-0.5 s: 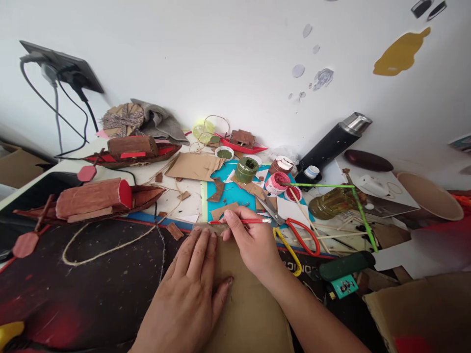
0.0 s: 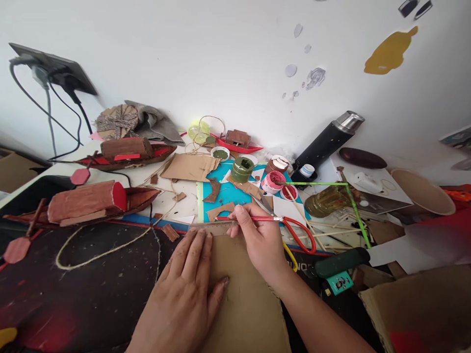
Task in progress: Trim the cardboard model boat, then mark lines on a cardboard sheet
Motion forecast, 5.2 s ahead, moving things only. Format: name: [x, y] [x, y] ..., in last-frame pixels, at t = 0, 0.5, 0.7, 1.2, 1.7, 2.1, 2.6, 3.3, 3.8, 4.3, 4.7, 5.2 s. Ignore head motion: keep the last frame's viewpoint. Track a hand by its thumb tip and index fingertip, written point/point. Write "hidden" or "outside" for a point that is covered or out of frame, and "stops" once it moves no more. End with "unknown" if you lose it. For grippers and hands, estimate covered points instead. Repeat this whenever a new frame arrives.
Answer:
red pencil: [247, 219] [253, 217] stops
right hand: [236, 204]/[231, 223] [241, 202]/[236, 223] [242, 202]/[237, 221] [245, 200]/[242, 222] [243, 202]/[238, 223] [242, 201]/[237, 222] [242, 201]/[238, 222] [242, 202]/[237, 222] [240, 203]/[237, 222] [240, 203]/[237, 223] [240, 203]/[237, 224] [244, 201]/[238, 221]

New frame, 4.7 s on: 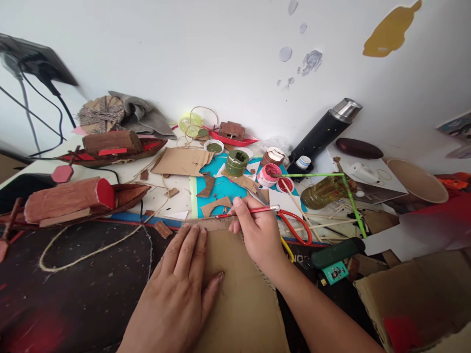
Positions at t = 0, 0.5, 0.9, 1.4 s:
red pencil: [248, 211] [250, 210] [259, 207] [259, 209]
right hand: [234, 196]/[231, 218] [237, 195]/[232, 215] [247, 189]/[242, 213] [246, 192]/[240, 215]

